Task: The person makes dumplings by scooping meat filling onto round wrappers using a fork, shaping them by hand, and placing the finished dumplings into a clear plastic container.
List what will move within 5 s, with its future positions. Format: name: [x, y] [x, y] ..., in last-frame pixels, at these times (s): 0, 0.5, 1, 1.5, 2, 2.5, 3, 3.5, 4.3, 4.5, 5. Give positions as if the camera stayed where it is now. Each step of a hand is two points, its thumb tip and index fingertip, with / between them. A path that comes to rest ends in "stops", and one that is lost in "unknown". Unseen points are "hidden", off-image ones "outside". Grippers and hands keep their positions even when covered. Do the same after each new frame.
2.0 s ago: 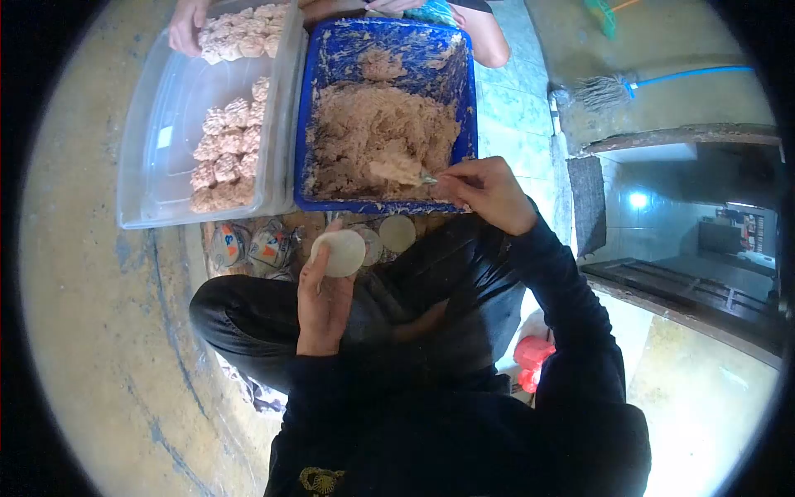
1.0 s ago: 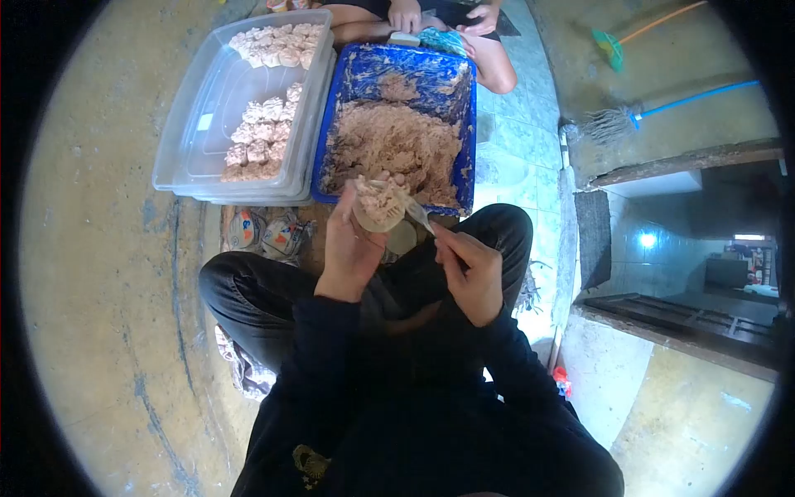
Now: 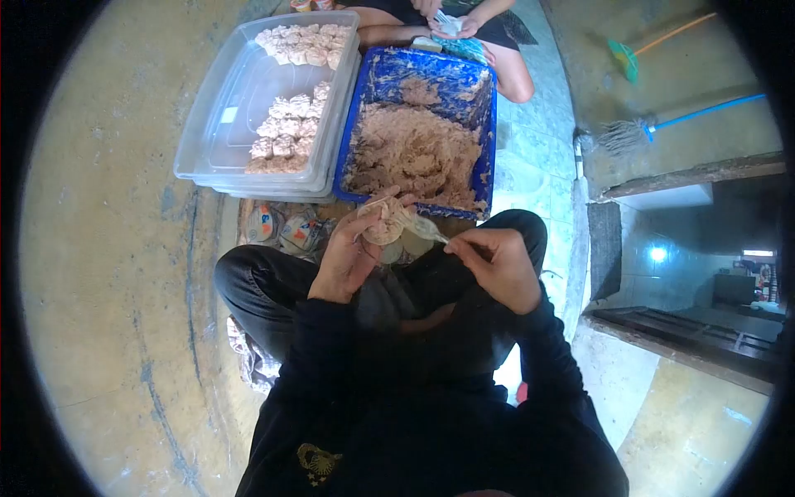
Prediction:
metal fork: [435, 235] [419, 241] [432, 237] [465, 239] [424, 250] [422, 248] [429, 233] [408, 243] [417, 246] [406, 250] [408, 250]
round dumpling wrapper with filling: [383, 222] [371, 216] [393, 226] [386, 236] [392, 236] [359, 225] [348, 213] [356, 225] [368, 225] [367, 233] [381, 237]
left hand: [377, 202]/[400, 190] [358, 215]/[376, 192] [359, 247]/[371, 169] [425, 251]/[429, 215] [440, 265]/[420, 228] [409, 244]/[388, 225] [392, 238]/[389, 213] [392, 256]/[399, 225] [394, 237]/[391, 191] [396, 252]/[388, 233] [405, 256]/[395, 241]
right hand: [451, 243]/[450, 242] [434, 250]/[437, 250] [452, 252]/[453, 253] [475, 256]/[468, 268] [437, 266]/[433, 270] [445, 263]/[443, 268] [434, 256]/[436, 261] [431, 258]/[436, 257] [456, 261]/[443, 245] [441, 266]/[428, 248] [434, 261]/[425, 248]

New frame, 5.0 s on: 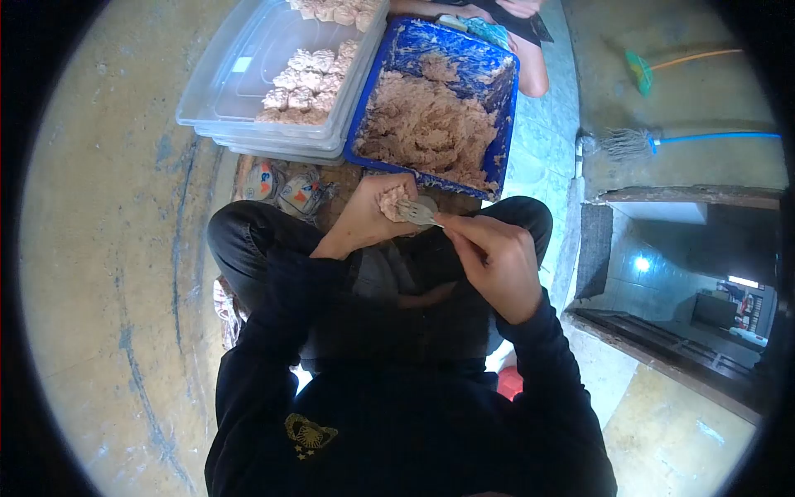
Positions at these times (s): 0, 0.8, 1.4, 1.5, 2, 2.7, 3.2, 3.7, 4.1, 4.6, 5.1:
metal fork: [430, 219] [423, 216] [434, 199] [449, 187] [526, 202] [432, 207] [426, 211] [428, 209] [462, 198] [475, 195] [453, 206]
round dumpling wrapper with filling: [396, 204] [395, 208] [393, 189] [391, 184] [402, 183] [382, 192] [395, 202] [386, 196] [365, 176] [364, 177] [385, 197]
left hand: [419, 226]/[411, 209] [424, 233]/[410, 216] [411, 188]/[398, 175] [414, 182]/[404, 162] [421, 199]/[421, 178] [410, 212]/[400, 195] [416, 223]/[407, 207] [409, 210]/[398, 203] [402, 180]/[385, 183] [399, 182]/[381, 185] [420, 214]/[398, 204]
right hand: [456, 232]/[448, 218] [467, 231]/[456, 217] [455, 218]/[454, 206] [471, 208]/[472, 196] [540, 241]/[537, 218] [454, 220]/[464, 219] [449, 224]/[461, 227] [455, 224]/[466, 223] [473, 235]/[474, 213] [489, 200]/[489, 207] [476, 222]/[474, 231]

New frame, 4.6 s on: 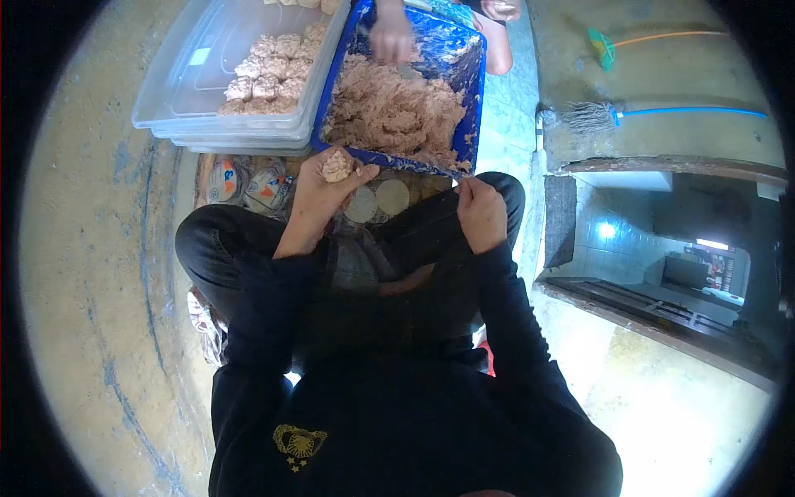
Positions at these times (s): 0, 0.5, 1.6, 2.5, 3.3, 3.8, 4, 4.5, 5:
metal fork: [450, 175] [435, 189] [406, 212] [422, 202] [441, 206] [446, 142] [409, 136] [398, 140] [415, 119]
round dumpling wrapper with filling: [338, 165] [364, 185] [365, 208] [358, 197] [192, 100] [208, 110] stops
round dumpling wrapper with filling: [360, 205] [360, 205] [360, 205] [360, 205] [360, 205] [360, 205] [360, 205] [370, 186] [356, 198]
left hand: [375, 168]/[356, 172] [402, 199]/[379, 191] [405, 241]/[402, 218] [397, 215]/[375, 200] [188, 123]/[217, 99] [297, 138]/[310, 113] [367, 206]/[367, 193] [359, 192]/[363, 183] [361, 188]/[356, 171]
right hand: [465, 180]/[464, 187] [460, 204]/[458, 212] [441, 221]/[443, 216] [445, 221]/[450, 222] [459, 228]/[451, 230] [459, 143]/[465, 146] [416, 128]/[425, 127] [397, 135]/[406, 135] [428, 126]/[423, 126]

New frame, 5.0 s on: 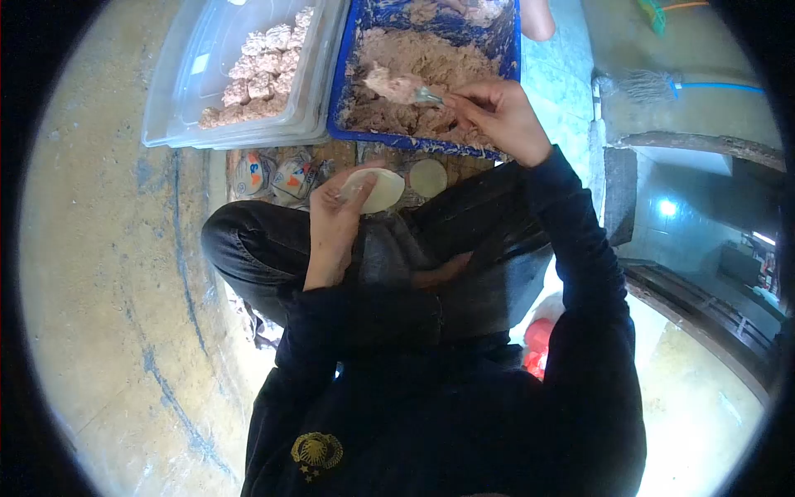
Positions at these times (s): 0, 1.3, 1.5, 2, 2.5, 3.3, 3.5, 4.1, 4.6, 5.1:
metal fork: [432, 97] [431, 157] [429, 160] [430, 167] [423, 182] [378, 119] [386, 177] [400, 174] [430, 214] [424, 205]
round dumpling wrapper with filling: [374, 190] [398, 132] [388, 146] [376, 148] [371, 171] [324, 186] [333, 171] [365, 170] [350, 196] [386, 215]
left hand: [375, 180]/[374, 159] [344, 111]/[385, 96] [353, 124]/[393, 117] [351, 139]/[378, 117] [348, 153]/[371, 128] [303, 181]/[322, 165] [309, 171]/[329, 146] [315, 173]/[353, 130] [402, 214]/[387, 184] [446, 259]/[439, 202]
right hand: [448, 104]/[444, 104] [465, 178]/[460, 165] [461, 172]/[460, 166] [441, 181]/[445, 176] [443, 191]/[450, 190] [393, 124]/[406, 123] [410, 178]/[419, 177] [433, 192]/[443, 191] [453, 231]/[462, 231] [445, 221]/[446, 226]

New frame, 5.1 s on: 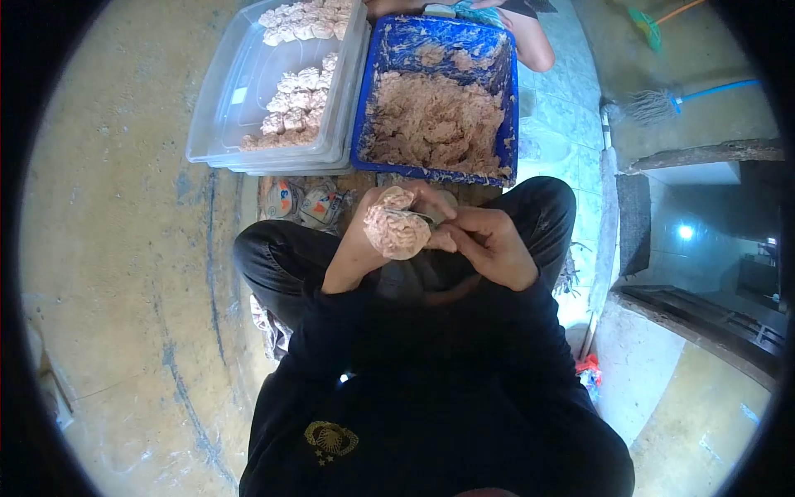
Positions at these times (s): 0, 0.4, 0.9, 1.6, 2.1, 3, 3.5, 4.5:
metal fork: [430, 220] [437, 225] [449, 232] [457, 226] [450, 216] [449, 203] [496, 196] [440, 222]
round dumpling wrapper with filling: [396, 225] [403, 216] [420, 221] [425, 206] [418, 205] [420, 200] [396, 189] [415, 224]
left hand: [447, 262]/[440, 214] [461, 239]/[442, 195] [464, 246]/[445, 215] [477, 239]/[449, 180] [436, 222]/[430, 196] [442, 213]/[433, 195] [434, 204]/[418, 197] [446, 253]/[435, 229]
right hand: [447, 233]/[449, 238] [454, 243]/[455, 242] [470, 255]/[468, 264] [471, 246]/[470, 242] [467, 226]/[477, 229] [467, 213]/[477, 222] [517, 216]/[511, 200] [464, 213]/[474, 214]

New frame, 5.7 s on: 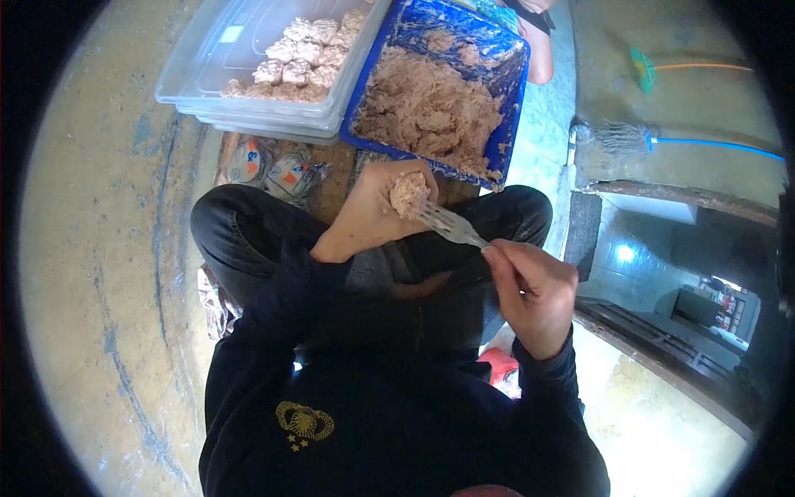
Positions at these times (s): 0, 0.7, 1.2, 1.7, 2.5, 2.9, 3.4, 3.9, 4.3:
metal fork: [461, 231] [452, 209] [469, 216] [441, 207] [448, 215] [464, 208] [446, 195] [498, 202] [437, 213]
round dumpling wrapper with filling: [409, 194] [404, 183] [424, 188] [411, 186] [412, 184] [393, 172] [400, 173] [383, 156] [399, 190]
left hand: [439, 225]/[431, 201] [433, 205]/[432, 179] [454, 219]/[459, 160] [436, 213]/[425, 189] [439, 216]/[429, 195] [437, 201]/[423, 179] [413, 170]/[416, 151] [420, 166]/[417, 153] [432, 212]/[420, 190]
right hand: [490, 248]/[494, 245] [477, 223]/[495, 237] [492, 237]/[503, 246] [467, 222]/[483, 233] [479, 232]/[498, 246] [486, 234]/[491, 241] [468, 214]/[465, 220] [514, 237]/[512, 215] [467, 235]/[475, 228]

